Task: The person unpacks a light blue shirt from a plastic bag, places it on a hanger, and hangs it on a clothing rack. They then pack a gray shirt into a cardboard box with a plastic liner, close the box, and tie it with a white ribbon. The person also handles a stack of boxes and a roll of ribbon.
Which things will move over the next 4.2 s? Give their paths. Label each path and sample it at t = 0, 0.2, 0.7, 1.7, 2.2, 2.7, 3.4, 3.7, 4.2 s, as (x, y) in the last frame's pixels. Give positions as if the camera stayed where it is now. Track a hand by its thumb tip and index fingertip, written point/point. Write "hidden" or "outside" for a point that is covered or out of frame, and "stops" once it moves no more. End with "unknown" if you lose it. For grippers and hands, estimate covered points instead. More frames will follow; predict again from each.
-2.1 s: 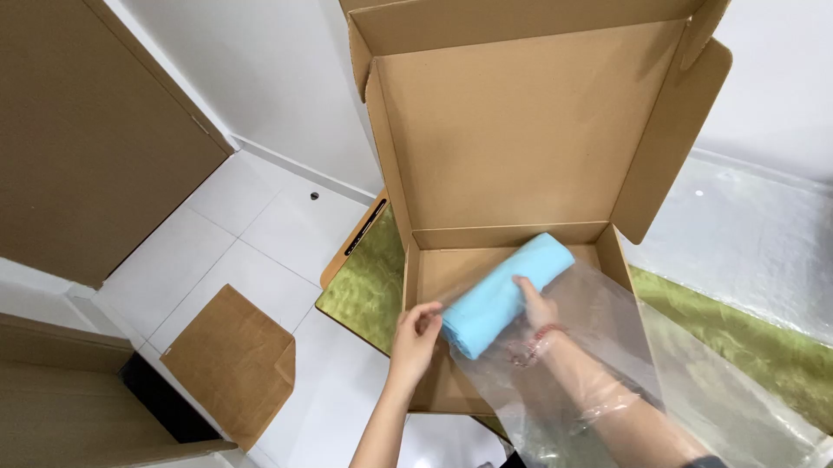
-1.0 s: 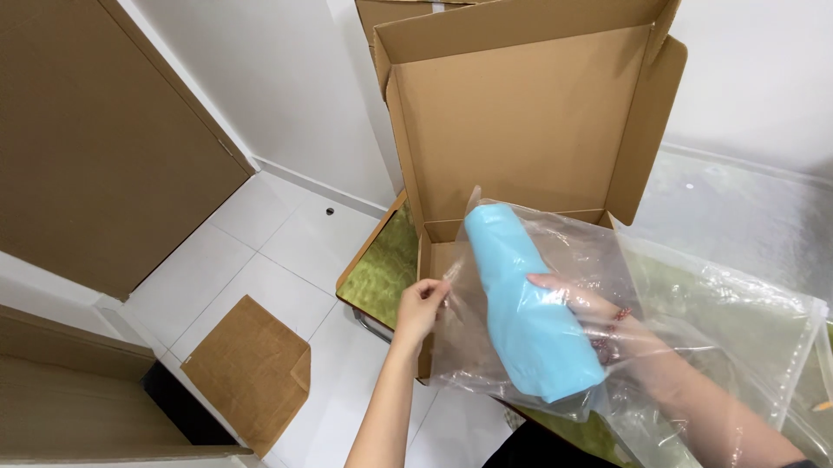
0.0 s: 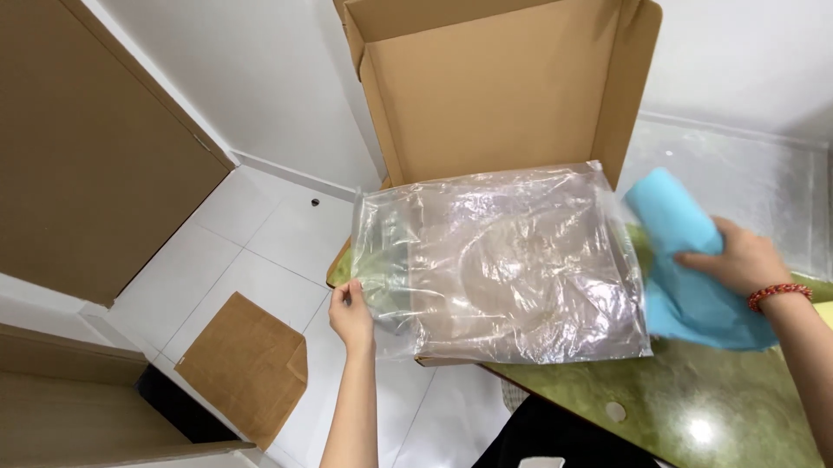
light blue polo shirt: (690, 266) (716, 258) (720, 281) hidden hidden hidden hidden hidden hidden
left hand: (353, 282)/(360, 287) (368, 283)/(366, 286) (498, 279)/(489, 256) unknown
right hand: (676, 258)/(696, 227) (699, 252)/(733, 225) (740, 286)/(736, 269) unknown

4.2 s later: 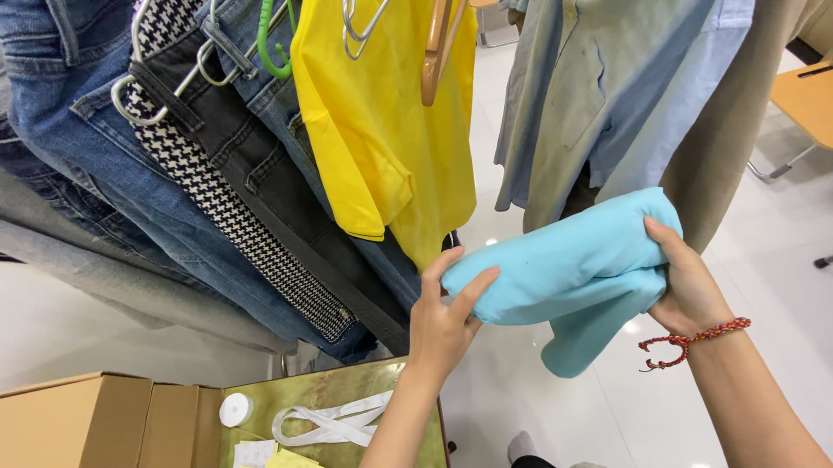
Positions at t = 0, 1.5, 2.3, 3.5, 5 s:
light blue polo shirt: (566, 266) (509, 297) (548, 298) (551, 266) (498, 214)
left hand: (472, 302)/(493, 271) (414, 274)/(419, 268) (512, 321)/(457, 256) (551, 254)/(539, 230) (479, 103)/(480, 137)
right hand: (648, 217)/(622, 226) (562, 318)/(558, 222) (635, 236)/(616, 256) (575, 239)/(559, 229) outside

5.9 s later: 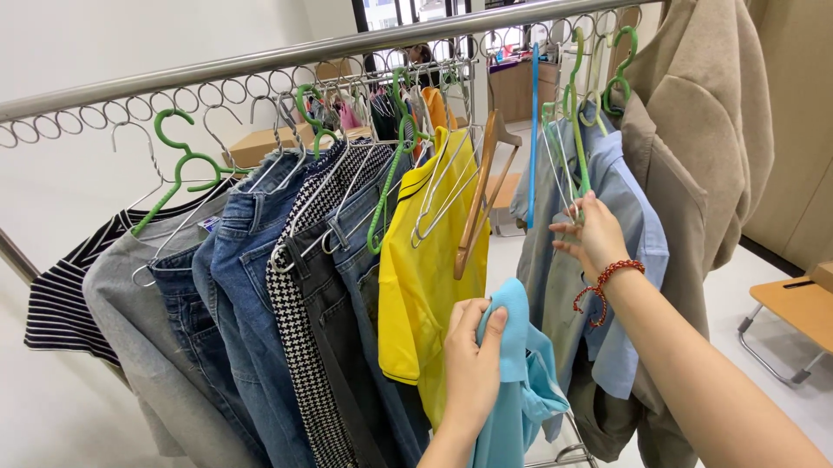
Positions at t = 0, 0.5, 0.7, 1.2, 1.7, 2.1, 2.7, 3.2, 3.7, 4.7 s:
light blue polo shirt: (515, 377) (526, 397) (554, 421) (564, 460) (528, 461) (519, 464) outside (527, 457) (547, 453) (581, 459)
green plastic hanger: (575, 124) (616, 179) (655, 240) (618, 295) (608, 315) (602, 317) (618, 402) (574, 386) (595, 373) (579, 371)
left hand: (500, 308)/(502, 321) (517, 316)/(515, 331) (550, 336)/(553, 348) (554, 346)/(551, 368) (552, 363)/(552, 373) (539, 374)/(542, 380) (534, 384)/(529, 398) (452, 387)/(459, 404) (431, 381)/(445, 390) (474, 407)/(482, 394)
right hand: (590, 192)/(576, 213) (632, 302)/(603, 313) (665, 392)/(635, 401) (619, 454)/(597, 432) (670, 345)/(653, 319) (701, 337)/(668, 332) (612, 334)/(637, 358) (609, 345)/(637, 373) (635, 333)/(661, 363) (582, 344)/(591, 359)

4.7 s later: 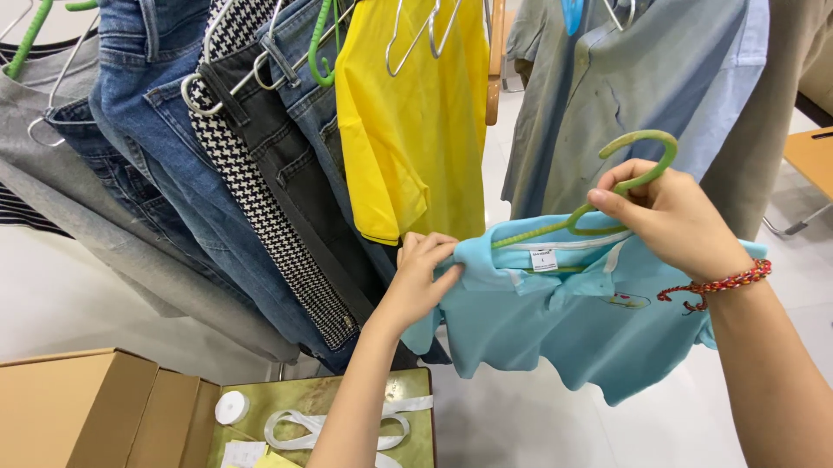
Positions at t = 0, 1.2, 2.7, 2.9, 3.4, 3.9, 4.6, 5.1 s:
light blue polo shirt: (573, 312) (564, 309) (569, 330) (570, 323) (571, 319) (628, 363) (685, 244) (673, 162)
green plastic hanger: (586, 224) (514, 227) (551, 221) (548, 220) (549, 216) (583, 213) (710, 62) outside
left hand: (462, 265)/(472, 253) (432, 257)/(439, 247) (459, 246)/(469, 235) (457, 242)/(463, 235) (459, 238)/(463, 230) (488, 225)/(478, 215) (506, 194)/(513, 187) (519, 189)/(531, 190)
right hand: (594, 193)/(601, 211) (731, 180)/(753, 236) (721, 282)/(726, 303) (736, 278)/(715, 260) (716, 290)/(678, 282) (781, 351)/(718, 330) (821, 212)/(783, 173) (767, 54)/(733, 31)

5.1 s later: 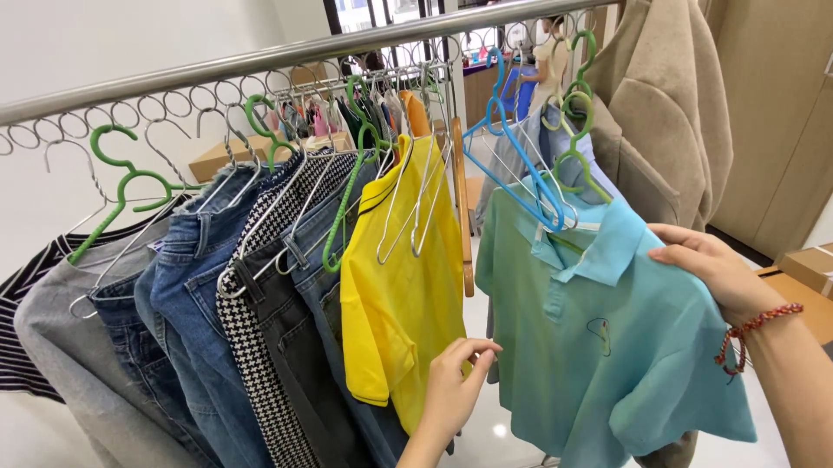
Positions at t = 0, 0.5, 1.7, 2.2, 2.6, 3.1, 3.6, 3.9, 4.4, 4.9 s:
light blue polo shirt: (605, 331) (560, 264) (525, 294) outside hidden hidden hidden hidden hidden hidden
green plastic hanger: (575, 169) (551, 84) hidden hidden hidden hidden hidden hidden hidden hidden
left hand: (489, 353)/(499, 353) (485, 344)/(496, 345) outside outside outside unknown
right hand: (649, 254)/(624, 235) (585, 166)/(572, 151) (534, 382)/(546, 386) outside outside unknown

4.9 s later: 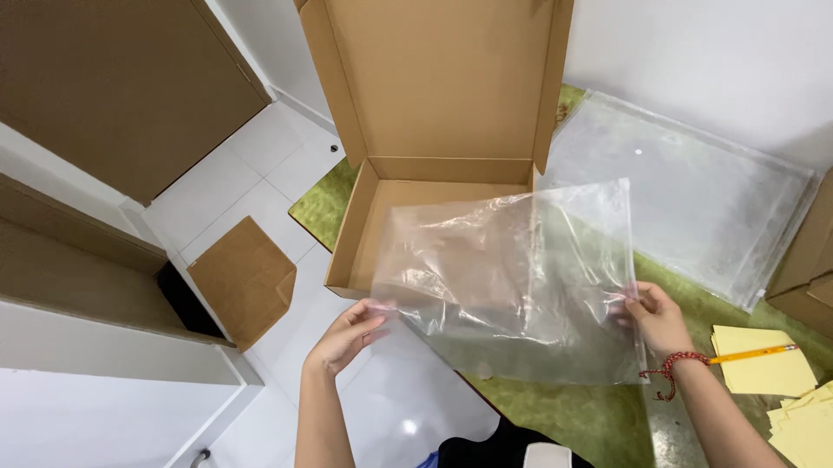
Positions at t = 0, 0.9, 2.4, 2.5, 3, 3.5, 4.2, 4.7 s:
clear plastic zip bag: (514, 283) (523, 299) (524, 315) (516, 320) (501, 323) (489, 308) (458, 283) (500, 290)
left hand: (382, 319)/(384, 311) (398, 251)/(390, 238) (415, 243)/(406, 233) (487, 237)/(493, 233) (582, 242)/(574, 247) (501, 198)/(505, 208) (453, 178)/(457, 181) (383, 330)/(340, 334)
right hand: (627, 301)/(621, 291) (648, 262)/(648, 251) (628, 246)/(618, 243) (610, 252)/(598, 252) (585, 238)/(571, 231) (575, 257)/(569, 253) (559, 278)/(559, 256) (616, 239)/(605, 253)

